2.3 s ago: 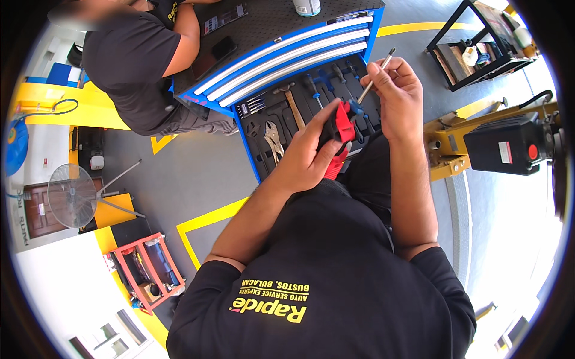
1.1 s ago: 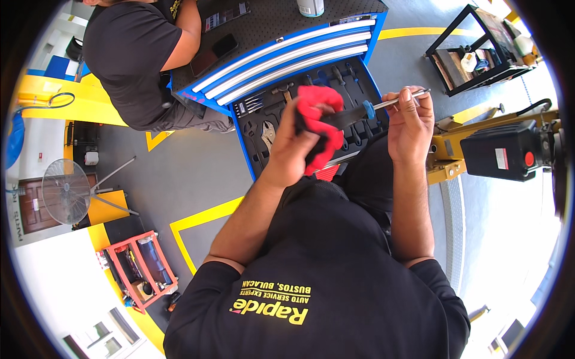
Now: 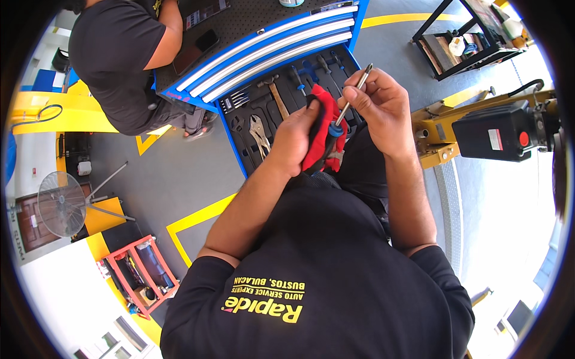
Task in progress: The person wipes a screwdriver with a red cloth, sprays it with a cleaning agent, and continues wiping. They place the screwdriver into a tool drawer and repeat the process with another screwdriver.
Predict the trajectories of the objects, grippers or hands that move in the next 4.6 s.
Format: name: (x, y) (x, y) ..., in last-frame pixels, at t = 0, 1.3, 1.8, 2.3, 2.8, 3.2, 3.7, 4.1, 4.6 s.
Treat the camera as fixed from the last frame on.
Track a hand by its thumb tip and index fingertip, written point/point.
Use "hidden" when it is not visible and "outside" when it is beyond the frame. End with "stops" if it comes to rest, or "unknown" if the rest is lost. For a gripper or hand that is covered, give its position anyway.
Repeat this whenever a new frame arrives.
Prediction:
red and black cloth: (322, 130) (329, 139) (295, 133) (287, 107) (264, 100) (269, 100) (260, 95) (265, 95) (283, 99)
screwdriver with black and blue handle: (336, 129) (342, 137) (354, 105) (345, 110) (321, 134) (324, 130) (311, 135) (304, 138) (311, 133)
left hand: (313, 104)/(334, 110) (324, 108)/(346, 115) (255, 113)/(298, 95) (282, 115)/(285, 92) (245, 90)/(262, 75) (261, 101)/(268, 80) (236, 99)/(263, 75) (241, 84)/(264, 71) (301, 105)/(269, 76)
right hand: (349, 88)/(351, 85) (359, 88)/(354, 82) (393, 76)/(392, 73) (388, 101)/(385, 100) (337, 146)/(344, 144) (333, 144)/(338, 139) (321, 149)/(323, 143) (313, 154)/(318, 153) (312, 143)/(316, 141)

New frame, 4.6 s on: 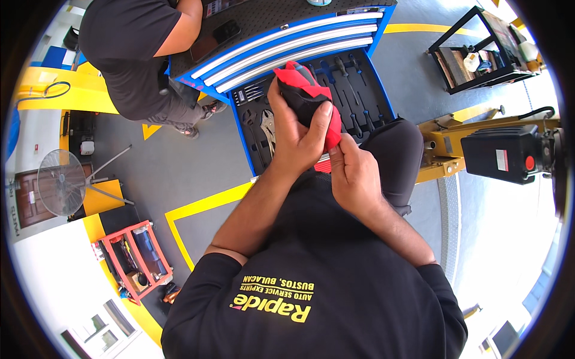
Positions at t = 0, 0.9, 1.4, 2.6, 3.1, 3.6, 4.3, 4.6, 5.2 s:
red and black cloth: (307, 99) (276, 90) (283, 79) (303, 93) (293, 77) (297, 79) (302, 86) (294, 96) (287, 101)
screwdriver with black and blue handle: (332, 136) (325, 128) (318, 133) (329, 132) (324, 134) (321, 138) (327, 139) (337, 132) (337, 142)
left hand: (325, 106)/(295, 73) (248, 82)/(283, 52) (283, 60)/(287, 73) (296, 93)/(291, 60) (291, 69)/(296, 62) (291, 68)/(297, 57) (292, 71)/(304, 66) (265, 65)/(305, 53) (258, 65)/(308, 57)
right hand: (331, 146)/(335, 144) (339, 146)/(330, 164) (329, 150)/(322, 164) (340, 145)/(331, 162) (336, 149)/(328, 167) (329, 152)/(320, 164) (333, 152)/(326, 163) (348, 151)/(334, 168) (343, 163)/(334, 164)

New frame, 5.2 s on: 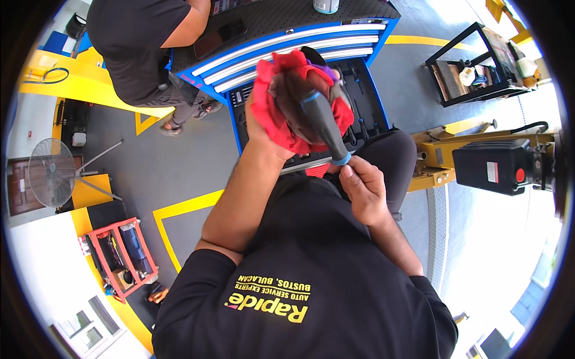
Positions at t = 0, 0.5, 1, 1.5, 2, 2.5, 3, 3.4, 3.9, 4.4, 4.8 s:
red and black cloth: (295, 103) (310, 97) (321, 117) (337, 120) (296, 95) (312, 89) (297, 89) (306, 94) (281, 89) (319, 146) (306, 143)
screwdriver with black and blue handle: (336, 147) (341, 152) (340, 162) (346, 147) (337, 128) (334, 135) (335, 132) (332, 136) (336, 141) (348, 109) (379, 105)
left hand: (270, 65)/(319, 62) (306, 78)/(312, 85) (315, 103)/(314, 100) (340, 124)/(327, 81) (275, 70)/(307, 65) (327, 83)/(310, 79) (312, 89)/(299, 59) (314, 83)/(301, 74) (269, 90)/(286, 73) (331, 129)/(329, 120) (310, 133)/(312, 115)
right hand: (341, 168)/(332, 168) (350, 167)/(346, 170) (349, 174)/(338, 179) (350, 151)/(337, 160) (343, 148)/(330, 163) (336, 150)/(331, 157) (339, 152)/(336, 155) (340, 151)/(339, 154) (354, 158)/(356, 154) (395, 120)/(385, 109) (383, 113)/(361, 106)

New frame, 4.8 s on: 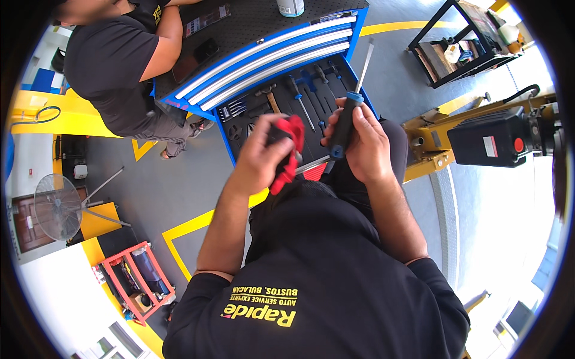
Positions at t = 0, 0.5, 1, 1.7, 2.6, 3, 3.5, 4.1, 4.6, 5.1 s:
red and black cloth: (286, 151) (315, 130) (286, 120) (298, 115) (289, 118) (279, 121) (279, 116) (277, 117) (287, 113) (287, 118)
screwdriver with black and blue handle: (353, 101) (314, 116) (304, 122) (300, 118) (289, 121) (290, 129) (284, 129) (283, 129) (287, 127) (292, 128)
left hand: (288, 140)/(289, 122) (318, 122)/(324, 111) (268, 98)/(281, 100) (304, 122)/(307, 106) (288, 127)/(296, 109) (249, 112)/(286, 97) (265, 118)/(295, 117) (280, 121)/(296, 113) (272, 105)/(292, 101) (285, 122)/(299, 100)
right hand: (358, 108)/(336, 105) (331, 124)/(307, 143) (319, 150)/(323, 130) (314, 157)/(317, 131) (311, 167)/(316, 138) (306, 162)/(312, 137) (301, 170)/(298, 136) (307, 163)/(301, 132) (310, 157)/(300, 130) (311, 158)/(311, 126)

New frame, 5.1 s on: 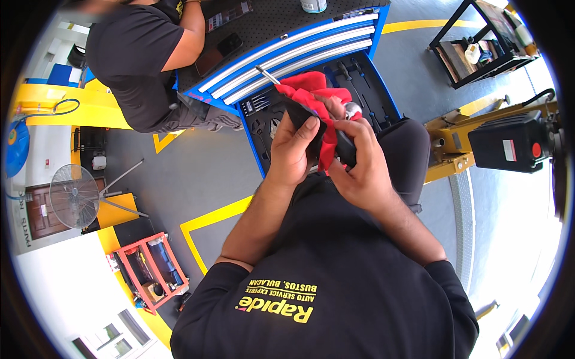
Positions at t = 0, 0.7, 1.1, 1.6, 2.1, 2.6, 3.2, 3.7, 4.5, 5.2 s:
red and black cloth: (313, 111) (308, 114) (312, 106) (310, 111) (254, 97) (308, 132) (296, 140) (274, 123) (331, 142) (323, 169)
screwdriver with black and blue handle: (316, 122) (317, 125) (321, 117) (318, 129) (306, 139) (322, 142) (317, 154) (380, 154) (334, 162) (330, 184)
left hand: (311, 115)/(325, 95) (289, 109)/(316, 94) (304, 111)/(322, 92) (298, 120)/(322, 102) (229, 88)/(251, 74) (311, 141)/(319, 113) (302, 151)/(301, 116) (234, 129)/(261, 103) (321, 167)/(325, 133) (314, 181)/(325, 156)
right hand: (335, 152)/(336, 121) (345, 145)/(329, 135) (331, 152)/(337, 124) (353, 142)/(327, 132) (325, 169)/(330, 140) (352, 152)/(334, 145) (353, 164)/(335, 158) (406, 168)/(375, 154) (368, 177)/(350, 164) (370, 178)/(348, 185)

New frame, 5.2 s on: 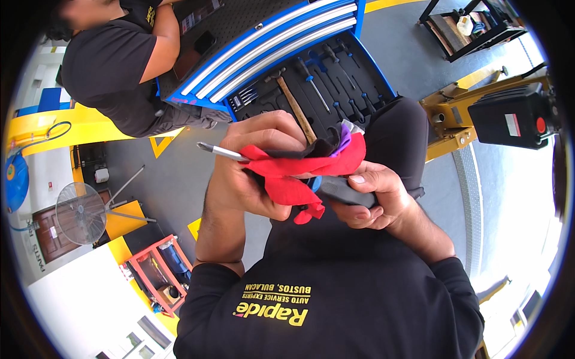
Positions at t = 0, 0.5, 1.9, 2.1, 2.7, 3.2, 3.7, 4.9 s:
red and black cloth: (301, 169) (296, 154) (295, 148) (292, 128) (294, 125) (271, 105) (285, 126) (306, 128)
screwdriver with black and blue handle: (314, 183) (309, 173) (326, 151) (315, 133) (306, 132) (316, 118) (320, 116) (325, 112)
left hand: (294, 182)/(300, 155) (288, 172)/(289, 128) (299, 172)/(294, 121) (302, 149)/(304, 127) (299, 148)/(282, 90) (236, 110)/(271, 78) (274, 149)/(281, 125) (302, 111)/(307, 117)
right hand: (357, 172)/(333, 182) (336, 197)/(334, 167) (359, 164)/(331, 158) (330, 166)/(333, 145) (322, 165)/(323, 142) (329, 155)/(339, 125) (337, 158)/(341, 125) (338, 129)/(342, 114)

